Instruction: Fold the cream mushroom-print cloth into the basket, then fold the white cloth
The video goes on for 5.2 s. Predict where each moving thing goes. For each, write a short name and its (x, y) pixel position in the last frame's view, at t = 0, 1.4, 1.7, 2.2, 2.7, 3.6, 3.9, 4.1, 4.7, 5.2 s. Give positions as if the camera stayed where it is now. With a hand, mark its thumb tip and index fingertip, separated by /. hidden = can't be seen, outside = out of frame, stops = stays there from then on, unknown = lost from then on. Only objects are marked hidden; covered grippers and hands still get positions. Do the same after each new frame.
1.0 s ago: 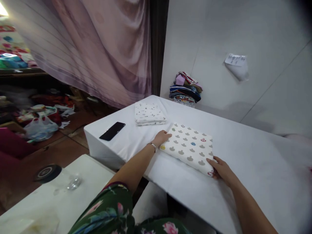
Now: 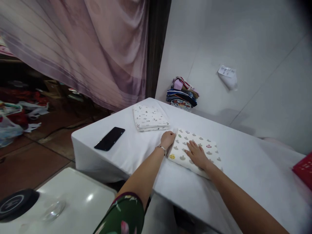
cream mushroom-print cloth: (195, 150) hidden (193, 156) (198, 155) (191, 146) (201, 145) (200, 145) (199, 145) (195, 143) (195, 143)
left hand: (175, 135)/(175, 138) (187, 172)/(190, 177) (186, 169)/(190, 171) (188, 150)/(186, 151) (177, 133)/(176, 130) (212, 175)/(209, 156) (200, 173)/(204, 160) (208, 172)/(205, 160) (205, 153)/(201, 154) (206, 155)/(202, 153)

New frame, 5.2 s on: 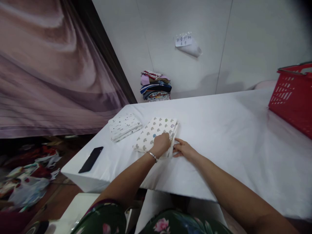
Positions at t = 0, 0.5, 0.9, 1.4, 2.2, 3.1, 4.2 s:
left hand: (168, 139)/(167, 138) (170, 141)/(167, 141) (173, 143)/(168, 138) (168, 142)/(167, 139) (168, 141)/(166, 137) (165, 139)/(164, 135) (157, 139)/(154, 138)
right hand: (173, 147)/(172, 139) (173, 147)/(172, 138) (173, 148)/(174, 138) (173, 148)/(169, 143) (173, 148)/(175, 140) (168, 142)/(169, 142) (169, 138)/(169, 145)

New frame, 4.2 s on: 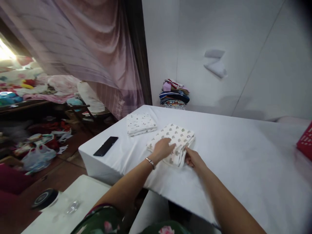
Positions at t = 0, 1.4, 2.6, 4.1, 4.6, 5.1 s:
cream mushroom-print cloth: (174, 141) (187, 152) (178, 144) outside hidden hidden
left hand: (174, 144)/(170, 142) (171, 149)/(169, 153) (180, 158)/(177, 157) unknown
right hand: (185, 146)/(183, 154) (201, 150)/(201, 149) (177, 171)/(177, 153) outside outside (272, 164)/(262, 160)

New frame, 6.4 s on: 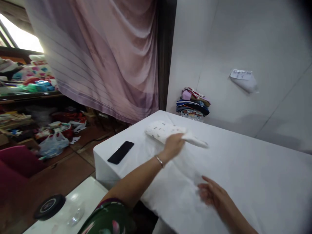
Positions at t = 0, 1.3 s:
white cloth with small print: (168, 133) (267, 151)
left hand: (183, 141)/(185, 142) (218, 130)/(216, 130)
right hand: (209, 182)/(200, 178) outside

